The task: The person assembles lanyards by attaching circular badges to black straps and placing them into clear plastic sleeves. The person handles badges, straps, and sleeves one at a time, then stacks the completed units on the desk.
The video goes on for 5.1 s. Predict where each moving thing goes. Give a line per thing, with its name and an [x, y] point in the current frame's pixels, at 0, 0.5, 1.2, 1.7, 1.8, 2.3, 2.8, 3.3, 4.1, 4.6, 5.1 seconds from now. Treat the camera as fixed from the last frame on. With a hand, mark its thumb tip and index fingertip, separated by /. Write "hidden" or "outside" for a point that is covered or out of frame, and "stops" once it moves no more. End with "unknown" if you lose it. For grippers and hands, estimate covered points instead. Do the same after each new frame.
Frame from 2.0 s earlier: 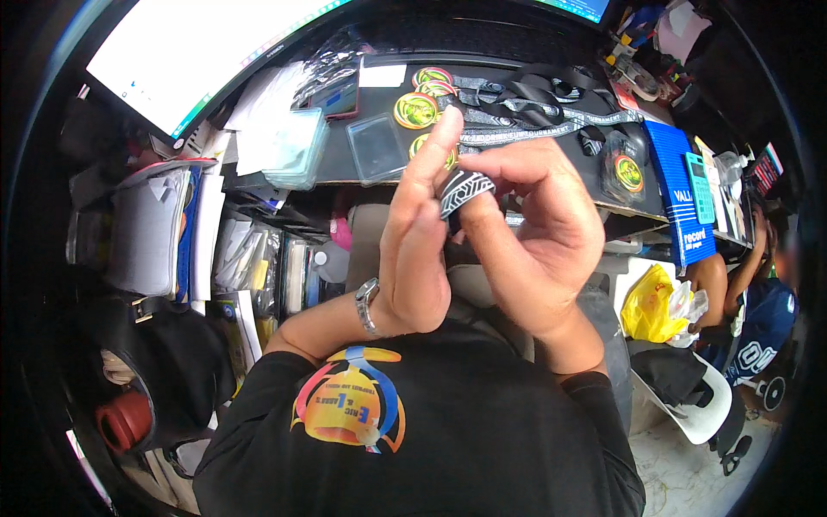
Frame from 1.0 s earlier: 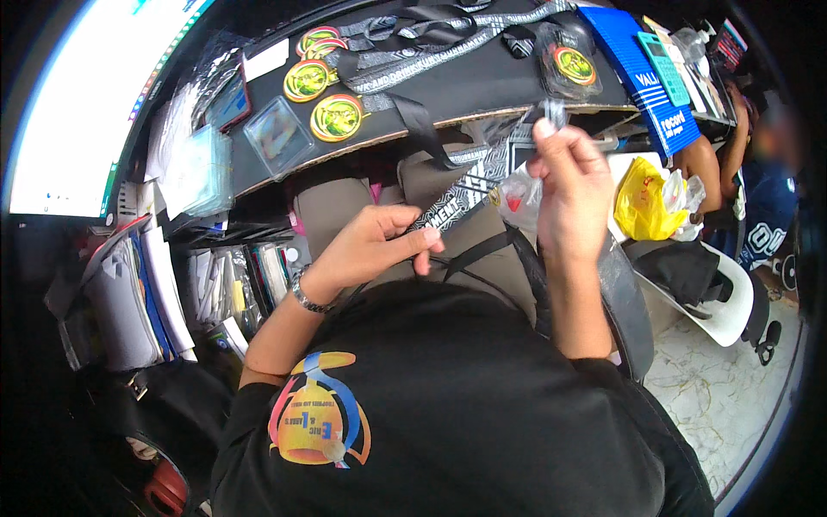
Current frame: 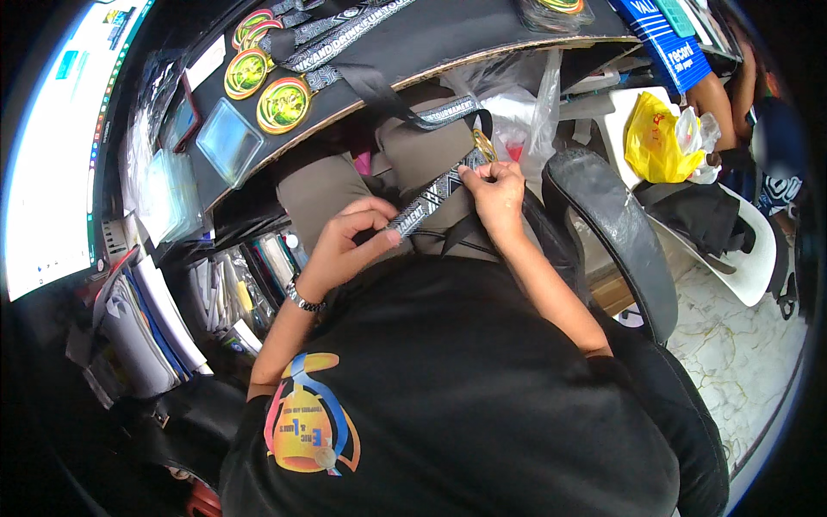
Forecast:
green and gold medal with black lanyard: [483, 145] [486, 144] [486, 140] [454, 149] [446, 156] [440, 155] [445, 161] [444, 157] [323, 85] [257, 80] [240, 113]
clear plastic case: [229, 141] [229, 141] [229, 141] [229, 141] [229, 141] [229, 141] [229, 141] [229, 141] [217, 129] [211, 123] [214, 131]
left hand: [394, 232]/[387, 241] [440, 207]/[468, 189] [441, 152]/[448, 181] [410, 108]/[456, 152] [404, 101]/[457, 144] [437, 168]/[448, 123] [451, 184]/[453, 116] [424, 158]/[408, 113] [262, 121]/[224, 118] [243, 121]/[216, 115] [190, 119]/[182, 120]
right hand: [460, 172]/[474, 178] [457, 173]/[474, 176] [486, 138]/[490, 135] [476, 164]/[473, 154] [465, 176]/[459, 161] [472, 176]/[469, 164] [460, 166]/[461, 160] [459, 155]/[452, 149] [332, 76]/[331, 67] [262, 68]/[266, 63] [239, 109]/[246, 100]

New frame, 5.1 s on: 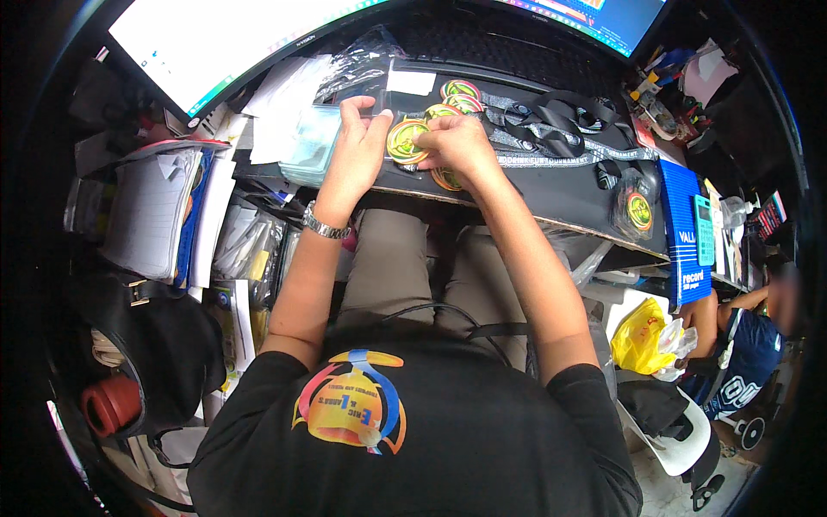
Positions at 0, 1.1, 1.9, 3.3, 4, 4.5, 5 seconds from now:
green and gold medal with black lanyard: [410, 141] [410, 151] [396, 176] hidden [644, 212] stops
green and gold medal with black lanyard: [448, 177] [448, 177] [448, 177] [448, 177] [468, 167] [523, 249] [595, 252]
clear plastic case: [392, 137] [406, 144] [397, 166] [629, 198] [638, 205] stops
left hand: [386, 112]/[369, 102] [402, 137]/[390, 107] [399, 198]/[371, 175] [437, 179]/[426, 148] [470, 166]/[465, 157] [488, 186]/[530, 204] [242, 109]/[245, 105]
right hand: [414, 138]/[419, 136] [436, 130]/[440, 122] [416, 133]/[411, 128] [624, 154]/[631, 147] [496, 164]/[487, 187] [505, 225]/[490, 172] [587, 254]/[562, 201]

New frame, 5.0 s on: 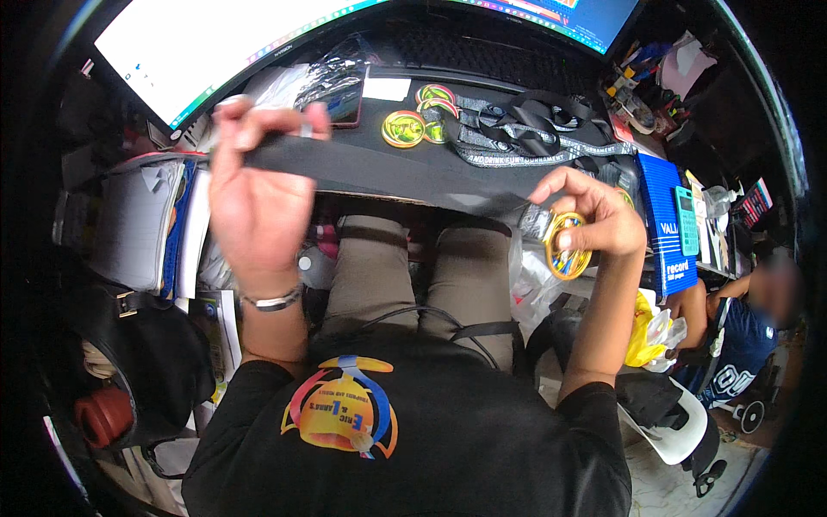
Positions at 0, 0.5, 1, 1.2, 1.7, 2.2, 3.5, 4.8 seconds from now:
green and gold medal with black lanyard: [567, 246] [553, 202] [535, 193] [538, 195] [544, 193] [543, 195] [545, 197] [495, 236]
left hand: [220, 121]/[222, 117] [143, 175]/[163, 158] [366, 192]/[404, 124] [416, 229]/[404, 133] [432, 203]/[401, 142] [432, 307]/[440, 313] [472, 319]/[503, 276] [480, 153]/[505, 208]
right hand: [563, 249]/[536, 198] [533, 191]/[526, 189] [420, 233]/[420, 177] [423, 206]/[430, 174] [448, 212]/[445, 195] [494, 230]/[494, 227] [494, 226]/[499, 220] [508, 229]/[515, 200]

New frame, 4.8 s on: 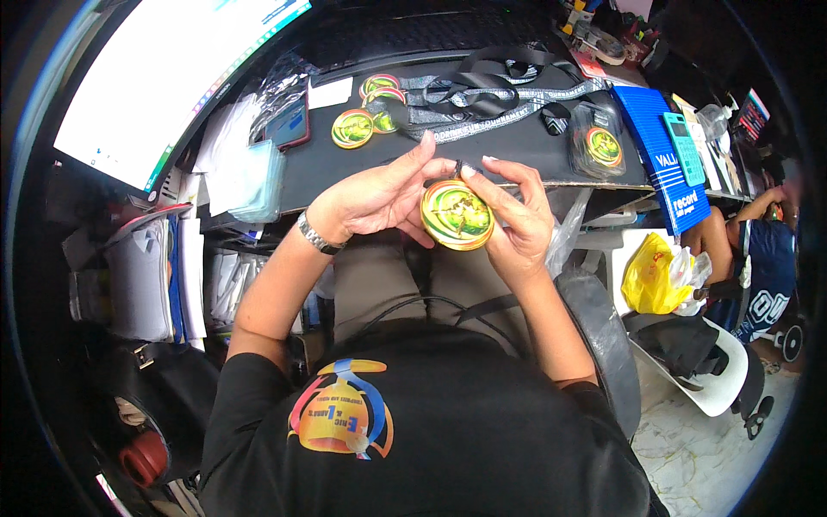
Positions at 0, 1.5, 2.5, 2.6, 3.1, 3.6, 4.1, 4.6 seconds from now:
green and gold medal with black lanyard: [456, 215] [472, 189] [319, 206] [321, 205] [327, 224] [321, 222] [328, 247] [360, 171]
stack of clear plastic cases: [253, 181] hidden [291, 151] [292, 151] [292, 158] [293, 157] [302, 155] [312, 160]
left hand: [422, 132]/[469, 180] [299, 146]/[266, 125] [321, 193]/[286, 152] [326, 195]/[291, 150] [321, 203]/[291, 167] [319, 194]/[288, 166] [318, 188]/[302, 166] [340, 198]/[317, 164]
right hand: [475, 202]/[469, 171] [485, 186]/[479, 182] [323, 204]/[318, 192] [325, 201]/[319, 190] [326, 223]/[324, 218] [321, 218]/[314, 209] [327, 247]/[324, 237] [360, 154]/[345, 156]

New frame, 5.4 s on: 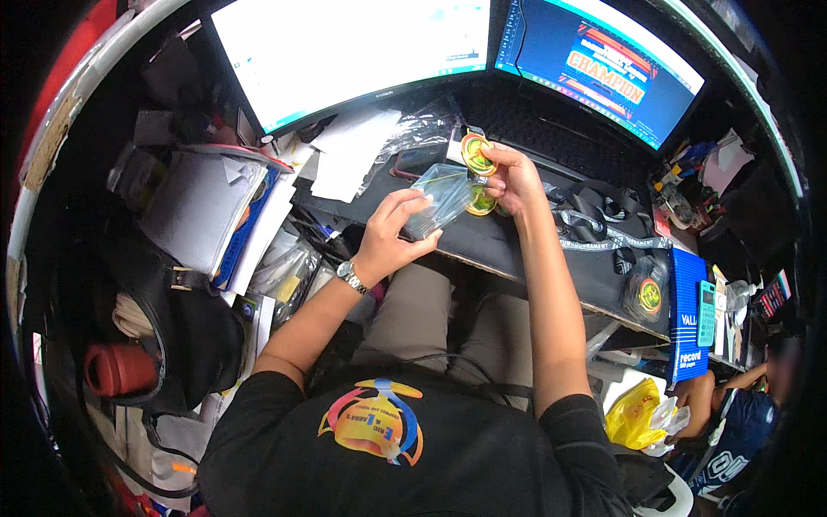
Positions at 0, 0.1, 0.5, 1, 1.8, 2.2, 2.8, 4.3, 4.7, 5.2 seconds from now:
green and gold medal with black lanyard: [478, 154] [486, 150] [469, 139] [482, 119] [568, 207] [578, 234] [589, 256] [578, 234] [530, 238] [529, 231]
clear plastic case: hidden hidden hidden hidden hidden hidden [512, 202] [510, 208] [489, 205] [530, 211]
left hand: [433, 234]/[428, 203] [429, 235]/[422, 205] [439, 241]/[426, 204] [435, 205]/[416, 181] [424, 187]/[423, 145] [443, 146]/[447, 112] [510, 221]/[489, 178] [517, 227]/[494, 176] [487, 214]/[473, 176] [523, 246]/[517, 203]
right hand: [487, 148]/[477, 148] [500, 143]/[493, 144] [472, 129]/[461, 132] [487, 105]/[476, 107] [573, 199]/[568, 196] [585, 226]/[581, 223] [590, 253]/[586, 244] [582, 232]/[579, 222] [523, 239]/[509, 229] [551, 209]/[548, 203]

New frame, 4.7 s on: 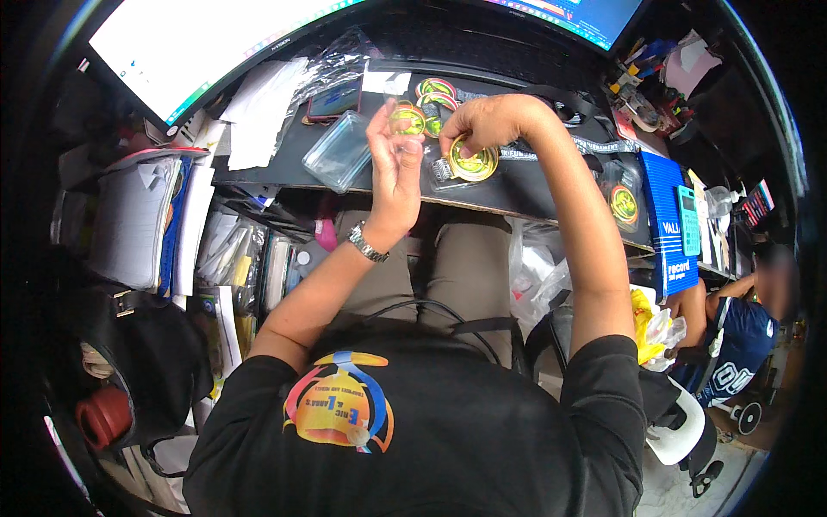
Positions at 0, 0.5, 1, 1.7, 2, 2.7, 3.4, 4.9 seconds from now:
green and gold medal with black lanyard: [473, 158] [469, 149] [470, 150] [460, 155] [450, 159] [454, 159] [590, 169] [629, 196]
green and gold medal with black lanyard: [407, 121] [407, 121] [407, 121] [407, 121] [407, 121] [407, 121] [407, 121] [435, 85]
clear plastic case: [411, 129] [466, 127] [472, 143] [456, 142] [457, 142] [458, 159] [589, 172] [623, 190]
clear plastic case: [459, 177] [459, 177] [459, 177] [459, 177] [459, 177] [471, 171] [479, 168] [469, 170]
left hand: [409, 139]/[388, 102] [463, 168]/[447, 121] [464, 180]/[463, 131] [432, 159]/[430, 111] [446, 166]/[445, 117] [423, 162]/[415, 123] [461, 177]/[459, 139] [457, 153]/[442, 120]
right hand: [464, 159]/[447, 152] [492, 122]/[488, 116] [513, 135]/[517, 138] [476, 167]/[478, 141] [473, 165]/[477, 142] [483, 158]/[488, 140] [598, 171]/[607, 157] [462, 47]/[460, 37]

